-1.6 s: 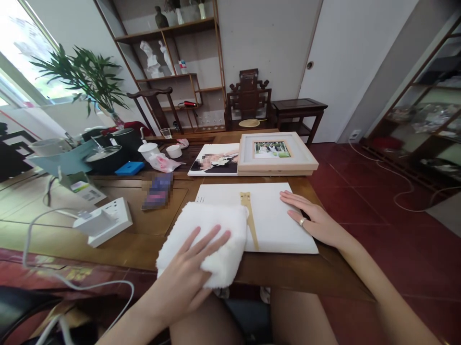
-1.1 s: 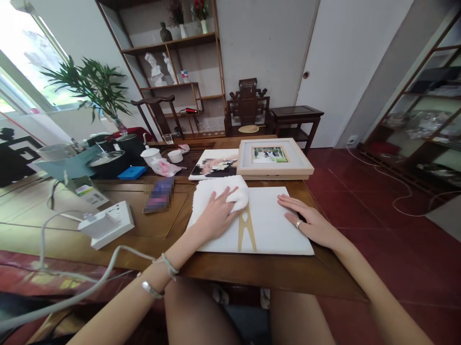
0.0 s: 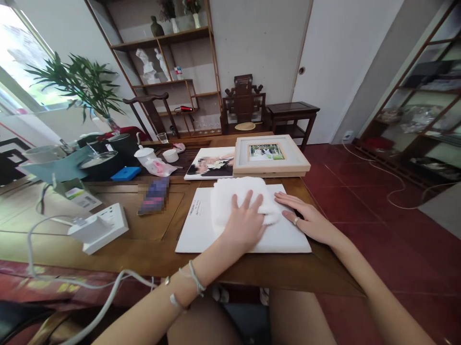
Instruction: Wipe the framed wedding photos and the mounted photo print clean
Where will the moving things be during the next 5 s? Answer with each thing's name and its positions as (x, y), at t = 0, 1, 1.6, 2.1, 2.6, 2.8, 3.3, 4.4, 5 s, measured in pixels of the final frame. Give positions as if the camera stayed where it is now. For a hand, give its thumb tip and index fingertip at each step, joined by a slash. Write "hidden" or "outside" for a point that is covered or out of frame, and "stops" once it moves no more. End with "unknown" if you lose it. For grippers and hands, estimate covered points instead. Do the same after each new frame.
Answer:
white cleaning cloth: (243, 204) (260, 189) (266, 247) (243, 201) (244, 237) (219, 211) (186, 238) (162, 234) (137, 247)
left hand: (268, 224)/(263, 219) (286, 195)/(276, 198) (298, 285)/(291, 274) (269, 215)/(265, 206) (270, 269)/(270, 260) (237, 225)/(238, 222) (199, 257)/(202, 268) (158, 238)/(160, 254) (158, 247)/(155, 245)
right hand: (283, 211)/(273, 199) (286, 209)/(274, 198) (286, 206)/(276, 198) (282, 212)/(274, 199) (282, 212)/(274, 199) (283, 212)/(274, 200) (257, 239)/(246, 216) (237, 253)/(228, 235) (236, 241)/(234, 226)

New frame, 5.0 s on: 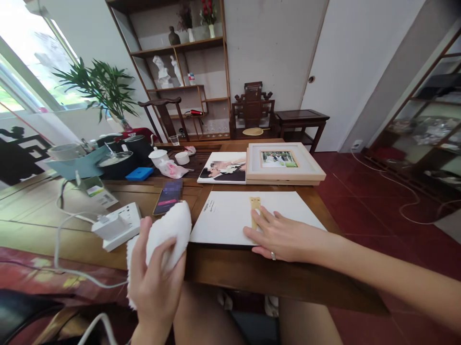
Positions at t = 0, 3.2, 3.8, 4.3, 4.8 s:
white cleaning cloth: (160, 247) (166, 235) stops
mounted bride print with dark front and white back: (257, 218) (191, 231) (195, 179) (206, 168) (215, 176)
white mounted couple portrait print: (224, 168) (221, 165) (213, 157) (207, 145) (214, 156)
left hand: (180, 249)/(179, 247) (178, 248)/(179, 233) (194, 191)/(194, 181) (202, 175)/(199, 172) (217, 184)/(208, 180)
right hand: (253, 247)/(250, 232) (224, 181)/(217, 171) (222, 164)/(216, 157) (222, 147)/(219, 149) (222, 159)/(215, 158)

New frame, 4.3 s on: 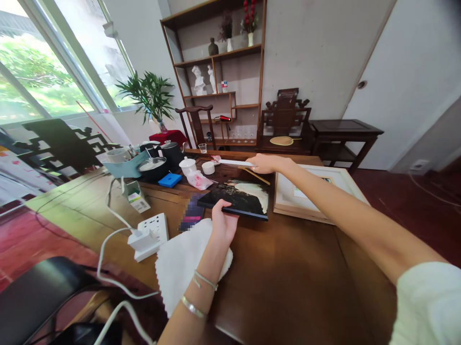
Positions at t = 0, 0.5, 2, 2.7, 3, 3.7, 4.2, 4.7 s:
mounted bride print with dark front and white back: (236, 199) (242, 201) (246, 202) (246, 201) (246, 202) stops
white mounted couple portrait print: (236, 162) (242, 175) (250, 183) stops
framed wedding photo with green garden scene: (316, 189) (316, 189) (316, 189) (317, 188) (316, 187) (316, 186) (342, 182) (333, 278)
left hand: (231, 203)/(228, 200) (243, 208)/(234, 202) (238, 192)/(239, 194) (238, 191)/(241, 195) (242, 192)/(242, 196) (288, 187)/(283, 187) (294, 189)/(291, 192) (274, 281)/(264, 291)
right hand: (252, 168)/(249, 168) (251, 182)/(244, 178) (300, 192)/(294, 185) (358, 209)/(365, 202) (358, 209)/(362, 203) (352, 199)/(354, 197) (398, 209)/(393, 206) (434, 344)/(418, 327)

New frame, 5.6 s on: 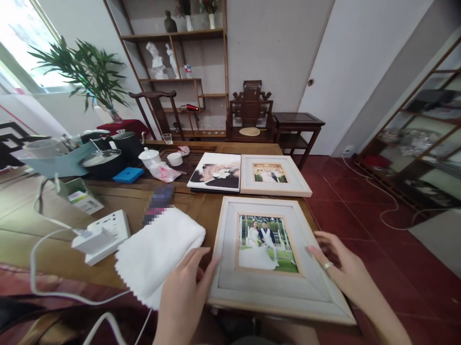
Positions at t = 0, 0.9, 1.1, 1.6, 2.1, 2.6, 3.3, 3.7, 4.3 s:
white cleaning cloth: (158, 252) (163, 245) (176, 223) (204, 232) (213, 203) (213, 220) (218, 205) (215, 245) (220, 209)
framed wedding photo with green garden scene: (267, 244) (263, 245) (259, 242) stops
left hand: (214, 258)/(210, 254) (182, 247)/(192, 237) (184, 248)/(194, 259) (216, 246)/(226, 242) (212, 214)/(228, 209) (228, 240)/(231, 240) (233, 219)/(235, 214) (236, 266)/(236, 264) (237, 220)/(237, 223)
right hand: (311, 248)/(312, 240) (299, 248)/(285, 233) (291, 244)/(280, 230) (294, 246)/(280, 235) stops

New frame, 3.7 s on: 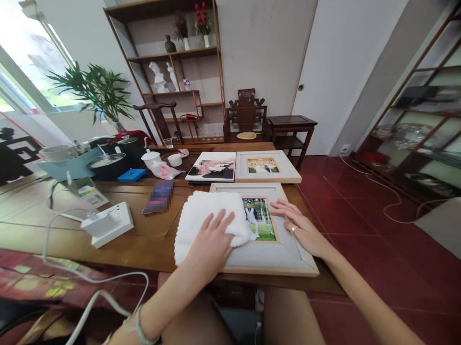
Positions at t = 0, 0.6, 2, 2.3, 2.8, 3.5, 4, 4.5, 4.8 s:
white cleaning cloth: (210, 225) (214, 194) (194, 175) (206, 192) (209, 224) (212, 192) (234, 247) (227, 191) (238, 238)
left hand: (229, 241)/(230, 241) (231, 203)/(231, 206) (201, 186)/(207, 192) (214, 202)/(217, 211) (222, 244)/(225, 253) (225, 201)/(229, 201) (253, 267)/(255, 269) (244, 204)/(246, 203) (261, 262)/(263, 259)

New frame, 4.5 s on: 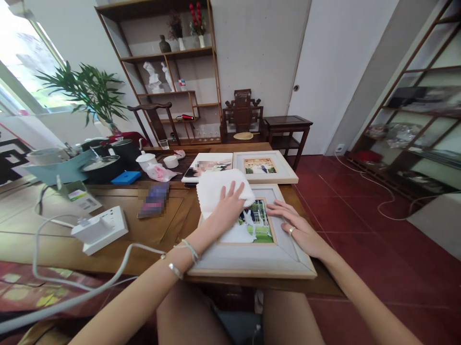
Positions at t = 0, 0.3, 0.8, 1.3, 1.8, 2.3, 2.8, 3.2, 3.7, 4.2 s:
white cleaning cloth: (224, 194) (236, 242) (235, 198) (244, 196) (255, 190) (253, 223) (235, 230) (234, 195) (202, 245) (196, 183)
left hand: (242, 206)/(243, 205) (260, 265)/(262, 262) (259, 209)/(258, 207) (267, 208)/(268, 206) (279, 199)/(273, 201) (281, 246)/(278, 244) (258, 250)/(259, 249) (253, 213)/(253, 213) (225, 261)/(231, 263) (206, 193)/(209, 198)
right hand: (282, 225)/(267, 215) (283, 225)/(269, 211) (280, 224)/(266, 208) (282, 226)/(269, 205) (282, 226)/(268, 206) (282, 224)/(274, 199) (279, 221)/(268, 204) stops

